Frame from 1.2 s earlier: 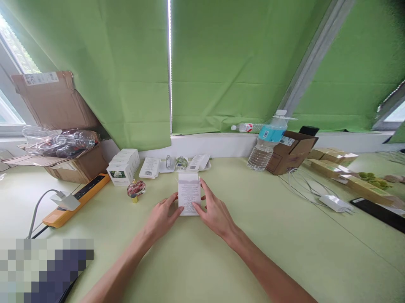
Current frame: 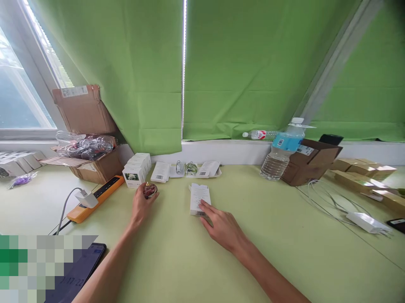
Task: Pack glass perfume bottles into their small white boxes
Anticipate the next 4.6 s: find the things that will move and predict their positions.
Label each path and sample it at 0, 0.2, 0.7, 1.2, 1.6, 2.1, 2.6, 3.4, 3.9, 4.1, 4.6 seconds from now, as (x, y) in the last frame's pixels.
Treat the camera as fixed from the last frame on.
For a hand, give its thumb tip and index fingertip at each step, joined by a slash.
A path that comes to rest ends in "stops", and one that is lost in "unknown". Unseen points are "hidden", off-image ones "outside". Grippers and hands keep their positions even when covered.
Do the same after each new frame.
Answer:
small white carton: (200, 199) (209, 199) (222, 195) stops
round glass perfume bottle: (150, 191) (151, 192) (160, 194) (173, 200) (186, 206) (192, 207) (190, 207) (185, 203) (182, 201) stops
left hand: (159, 192)/(148, 183) (158, 193)/(151, 184) (166, 196)/(161, 189) (180, 202)/(175, 195) (190, 204)/(188, 201) (190, 204)/(195, 204) (192, 206)/(193, 202) (186, 202)/(186, 198) (181, 199)/(179, 193) (179, 198)/(175, 195) (202, 217)/(202, 212)
right hand: (204, 218)/(198, 207) (212, 210)/(209, 211) (198, 228)/(192, 212) (201, 220)/(197, 216) (195, 230)/(188, 224) (187, 229)/(184, 223) (186, 227)/(180, 217) (200, 217)/(200, 216) (203, 216)/(200, 213) stops

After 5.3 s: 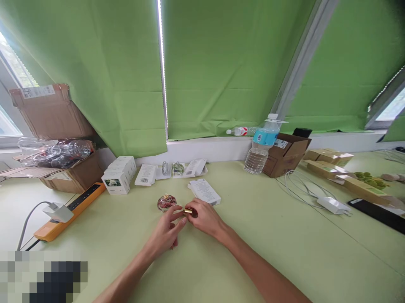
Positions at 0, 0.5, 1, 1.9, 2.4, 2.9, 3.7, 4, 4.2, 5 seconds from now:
yellow-gold perfume cap: (191, 211) (191, 210) (191, 208) (195, 204) (195, 203) (195, 202) hidden hidden hidden hidden
small gold spray nozzle: (187, 211) (186, 210) (185, 209) (182, 215) (182, 215) (183, 213) (183, 206) (183, 203) (179, 197) (172, 198)
left hand: (186, 218)/(185, 212) (185, 218)/(185, 215) (185, 218)/(184, 212) (173, 206)/(174, 209) (171, 202)/(165, 197) (172, 206)/(170, 202) (173, 208)/(173, 204) stops
right hand: (190, 215)/(186, 214) (189, 212)/(184, 209) (189, 209)/(184, 204) (194, 203)/(190, 196) (182, 215)/(180, 210) (183, 215)/(180, 217) (184, 208)/(178, 202) (183, 204)/(179, 201) (178, 197)/(176, 193) (172, 198)/(167, 195)

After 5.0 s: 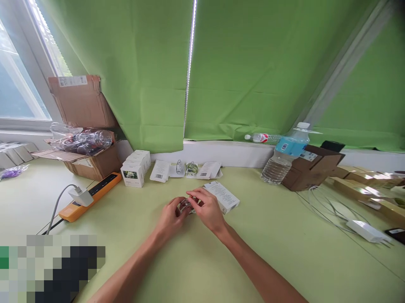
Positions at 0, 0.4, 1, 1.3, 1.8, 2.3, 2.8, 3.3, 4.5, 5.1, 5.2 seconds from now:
right hand: (191, 198)/(185, 194) (191, 198)/(187, 192) (191, 199)/(184, 196) (191, 198)/(185, 195) (191, 199)/(186, 195) (192, 198)/(186, 197) (193, 198)/(188, 199) (192, 198)/(191, 203) stops

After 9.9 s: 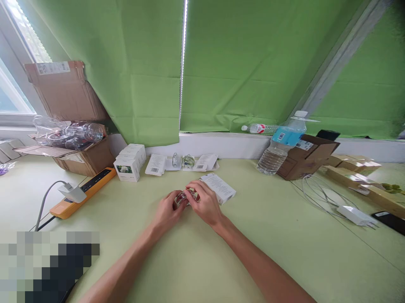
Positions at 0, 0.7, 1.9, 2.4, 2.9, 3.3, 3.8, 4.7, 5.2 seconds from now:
yellow-gold perfume cap: hidden (207, 199) (200, 179) (193, 181) (191, 186) (190, 187) (190, 188) stops
right hand: (188, 192)/(186, 189) (204, 176)/(201, 180) (201, 180)/(199, 175) (196, 181)/(192, 176) (193, 185)/(188, 181) (191, 190)/(186, 186) (191, 191)/(187, 189) (191, 191)/(187, 194) (190, 192)/(188, 196)

